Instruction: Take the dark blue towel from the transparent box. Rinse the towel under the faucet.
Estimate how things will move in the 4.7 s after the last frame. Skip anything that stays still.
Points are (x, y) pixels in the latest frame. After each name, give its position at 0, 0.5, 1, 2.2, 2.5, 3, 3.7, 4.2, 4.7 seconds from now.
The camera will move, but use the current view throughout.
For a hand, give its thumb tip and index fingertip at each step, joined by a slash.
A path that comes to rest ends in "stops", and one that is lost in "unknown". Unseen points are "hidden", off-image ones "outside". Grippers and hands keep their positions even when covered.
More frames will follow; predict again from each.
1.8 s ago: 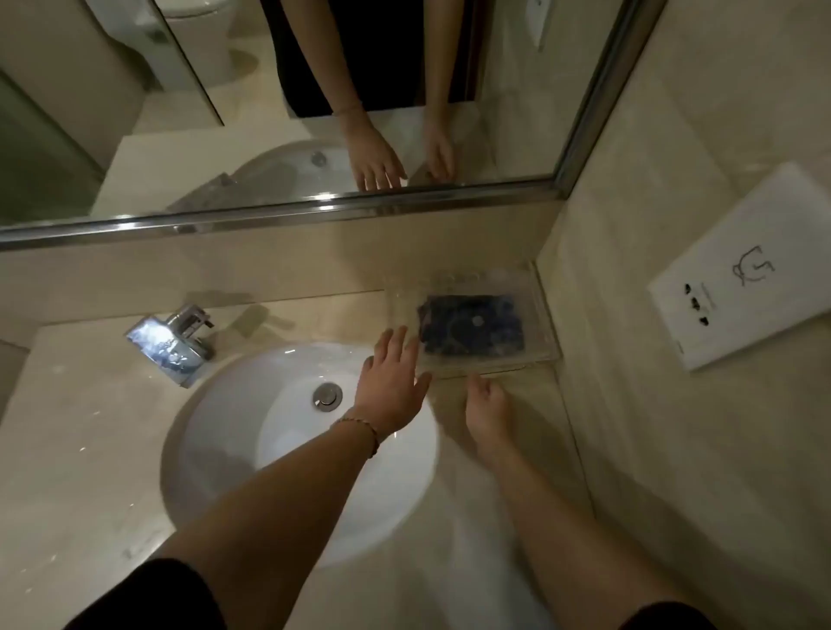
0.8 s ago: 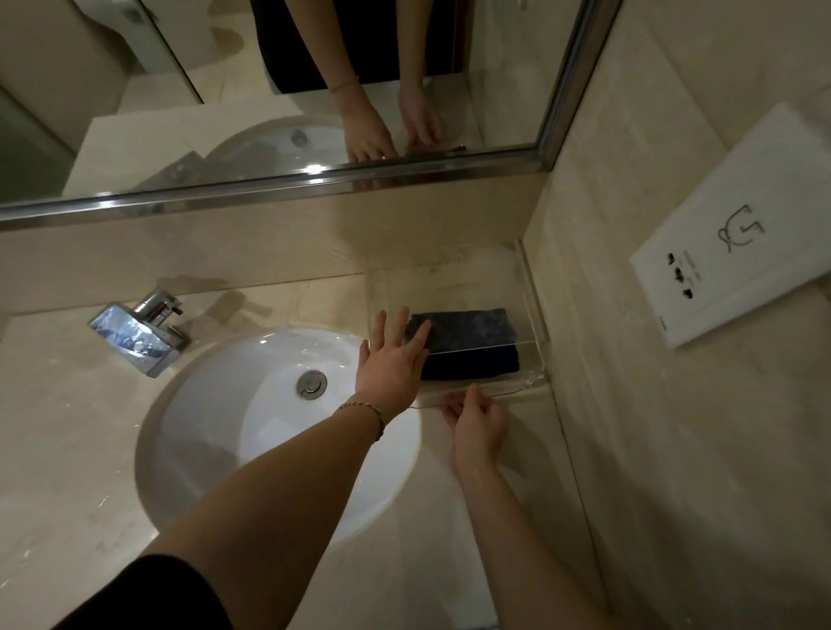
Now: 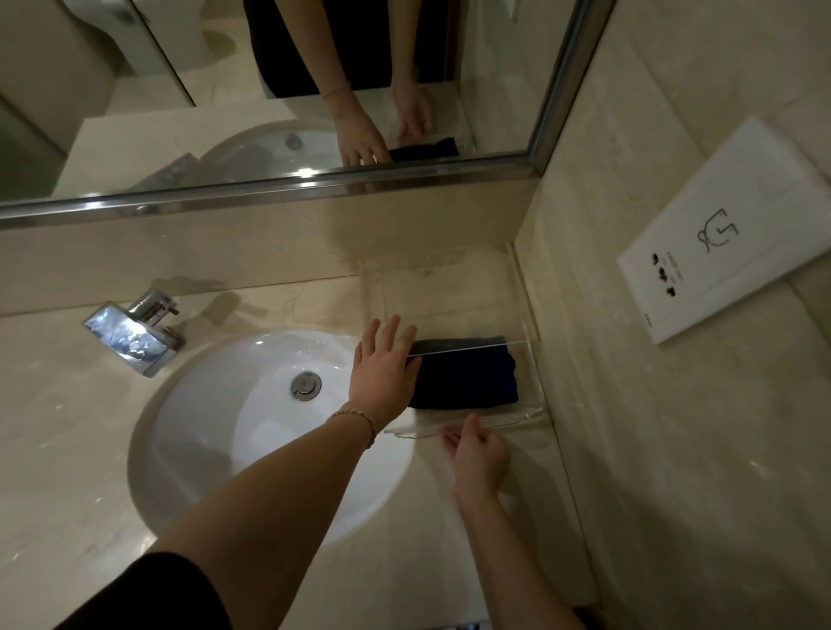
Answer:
dark blue towel: (462, 374) (462, 374) (463, 377) (289, 449) (151, 481) outside (72, 578) (87, 570) (87, 570)
left hand: (415, 358)/(411, 327) (435, 403)/(423, 367) (436, 383)/(417, 361) (325, 417)/(310, 396) (212, 446)/(193, 428) (37, 591)/(12, 576) (51, 571)/(25, 555) (310, 458)/(286, 422) (422, 423)/(394, 379)
right hand: (472, 421)/(457, 430) (473, 400)/(495, 389) (463, 384)/(488, 355) (368, 415)/(374, 391) (252, 439)/(255, 414) (81, 564)/(83, 537) (130, 530)/(149, 498) (351, 429)/(377, 410) (456, 408)/(476, 419)

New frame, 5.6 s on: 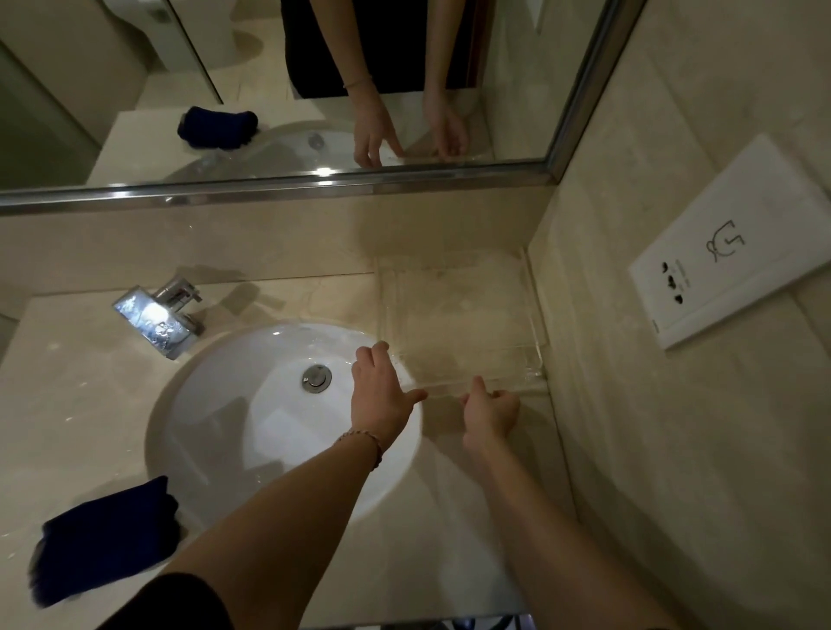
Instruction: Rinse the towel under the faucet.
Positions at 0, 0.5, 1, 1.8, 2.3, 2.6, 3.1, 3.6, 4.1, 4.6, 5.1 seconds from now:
dark blue towel: (105, 540) (105, 540) (105, 540) (105, 540) (105, 540) (104, 540) (121, 544) (193, 514) (228, 453) (216, 414) (258, 432)
transparent box drawer: (464, 344) (462, 322) (461, 316) (464, 309) stops
left hand: (426, 392)/(386, 347) (422, 363)/(395, 325) (415, 358)/(394, 326) (318, 407)/(301, 383) (128, 523)/(105, 495) (95, 539)/(73, 502) (105, 519)/(101, 513) (175, 475)/(164, 493) (204, 405)/(213, 424) (196, 384)/(217, 389) (243, 390)/(247, 411)
right hand: (475, 380)/(482, 392) (481, 359)/(483, 363) (470, 358)/(480, 359) (339, 402)/(357, 373) (155, 513)/(186, 467) (115, 536)/(156, 493) (130, 526)/(167, 479) (213, 497)/(233, 471) (241, 394)/(249, 387) (224, 365)/(231, 367) (275, 385)/(280, 387)

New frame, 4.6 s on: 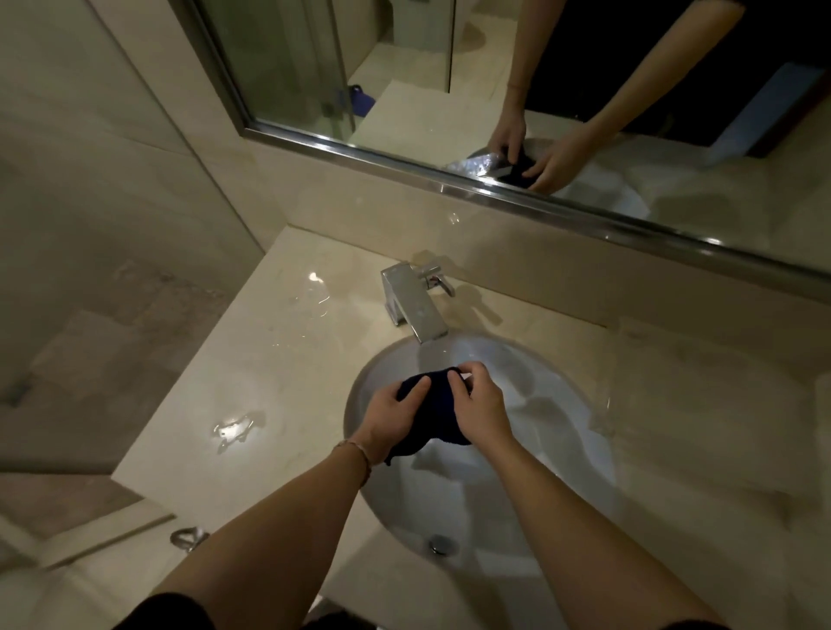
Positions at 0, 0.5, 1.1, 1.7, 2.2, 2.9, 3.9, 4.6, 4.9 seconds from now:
dark blue towel: (430, 410) (447, 438) (442, 427) (440, 422) (438, 422) (442, 425) (446, 427) (435, 400) (436, 400)
left hand: (426, 376)/(435, 386) (450, 394)/(442, 414) (418, 399)/(411, 397) (423, 369)/(410, 364) (418, 378)/(406, 363) (417, 396)/(405, 378) (428, 425)/(410, 415) (412, 359)/(428, 382) (415, 356)/(417, 371)
right hand: (454, 369)/(454, 371) (477, 401)/(475, 403) (464, 419)/(470, 410) (455, 298)/(454, 292) (449, 286)/(445, 282) (465, 303)/(464, 309) (464, 437)/(461, 442) (459, 359)/(449, 362) (450, 359)/(452, 363)

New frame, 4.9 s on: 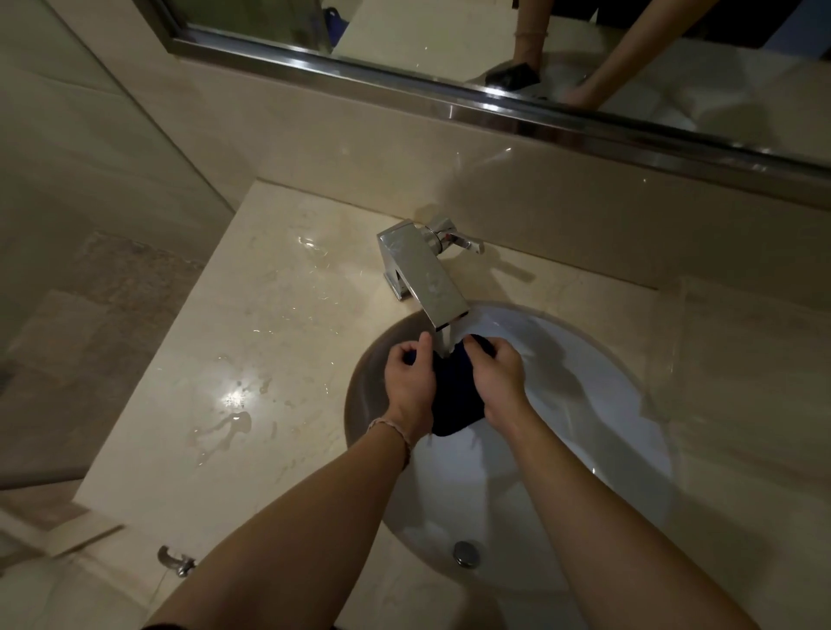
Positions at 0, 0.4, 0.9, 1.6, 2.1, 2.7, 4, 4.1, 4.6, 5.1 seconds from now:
dark blue towel: (454, 387) (460, 376) (455, 386) (451, 387) (457, 393) (445, 414) (438, 386) (439, 390) (449, 393) (431, 380)
left hand: (426, 336)/(429, 353) (428, 349)/(425, 355) (440, 377)/(417, 351) (428, 339)/(459, 356) (435, 348)/(449, 373) (437, 345)/(453, 366) (431, 340)/(448, 357) (437, 341)/(457, 359) (435, 347)/(449, 368) (428, 340)/(440, 353)
right hand: (469, 337)/(471, 341) (495, 319)/(492, 320) (463, 365)/(481, 348) (459, 335)/(446, 353) (474, 339)/(462, 357) (444, 341)/(441, 369) (456, 332)/(447, 354) (461, 332)/(450, 355) (463, 330)/(455, 348) (443, 339)/(440, 357)

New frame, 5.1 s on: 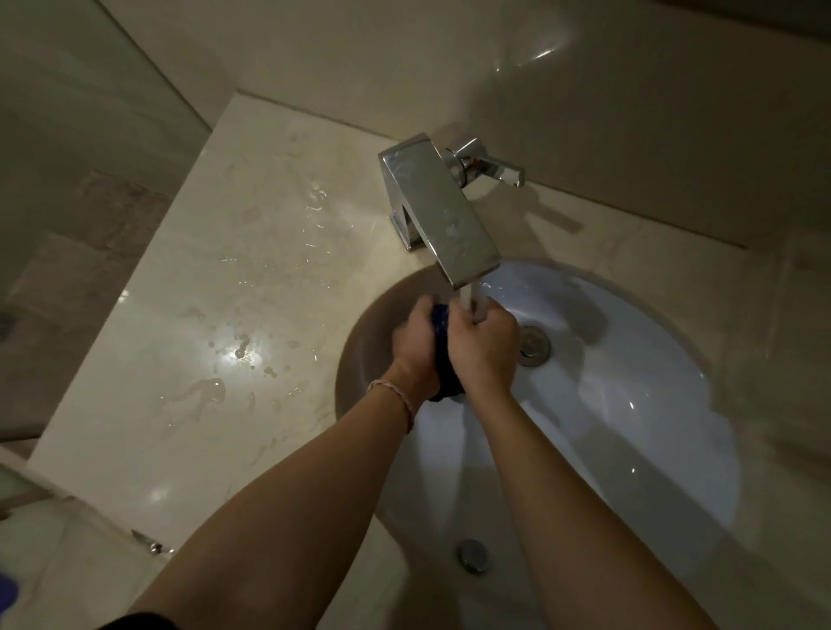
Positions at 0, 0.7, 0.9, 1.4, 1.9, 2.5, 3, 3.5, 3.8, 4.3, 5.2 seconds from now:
dark blue towel: (444, 351) (458, 357) (458, 366) (485, 318) (462, 345) (460, 347) (467, 347) (492, 316) (473, 350) (471, 364) (469, 357)
left hand: (442, 302)/(456, 318) (449, 294)/(485, 324) (445, 309)/(473, 334) (451, 288)/(466, 308) (439, 283)/(457, 304) (439, 299)/(454, 313) (450, 310)/(459, 324) (459, 296)/(466, 319) (453, 315)/(464, 330) (449, 327)/(464, 344) (443, 290)/(455, 304)
right hand: (461, 302)/(456, 324) (475, 301)/(482, 312) (490, 303)/(501, 310) (468, 292)/(477, 305) (474, 293)/(476, 304) (477, 292)/(473, 322) (483, 291)/(485, 305) (479, 291)/(493, 305) (492, 284)/(491, 311) (489, 292)/(485, 317) (491, 283)/(480, 311)

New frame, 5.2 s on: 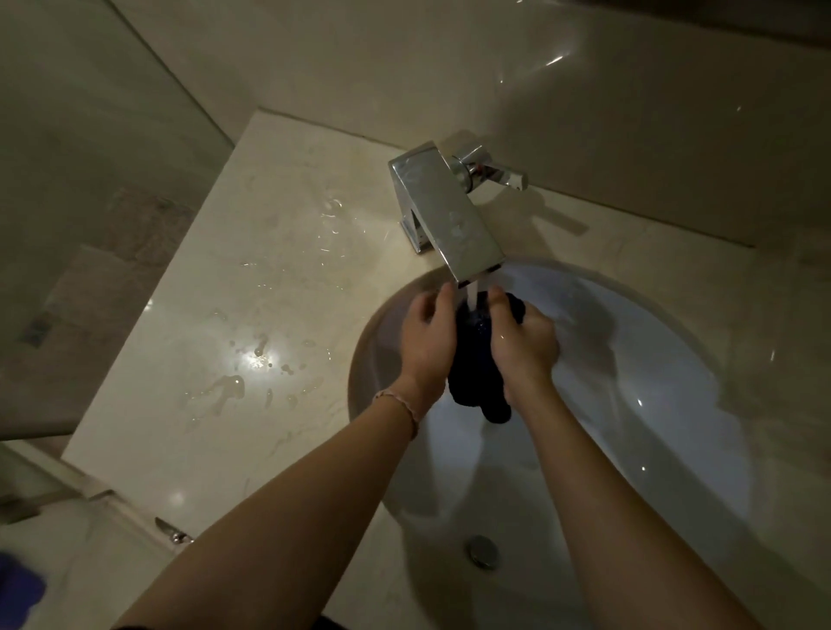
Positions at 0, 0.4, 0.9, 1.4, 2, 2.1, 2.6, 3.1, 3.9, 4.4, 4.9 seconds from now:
dark blue towel: (476, 356) (452, 344) (465, 366) (479, 363) (470, 363) (465, 366) (475, 363) (473, 360) (475, 360) (474, 353) (479, 364)
left hand: (451, 291)/(463, 304) (441, 299)/(461, 317) (444, 313)/(455, 339) (459, 304)/(470, 320) (455, 311)/(470, 331) (441, 311)/(472, 340) (441, 293)/(450, 327) (444, 293)/(454, 324) (436, 268)/(459, 325) (446, 284)/(472, 326) (475, 285)/(486, 296)
right hand: (497, 284)/(487, 311) (468, 293)/(450, 320) (483, 311)/(463, 335) (515, 289)/(494, 311) (494, 306)/(482, 330) (489, 315)/(480, 333) (481, 297)/(460, 346) (488, 295)/(476, 318) (497, 283)/(474, 308) (509, 291)/(487, 295) (506, 282)/(489, 312)

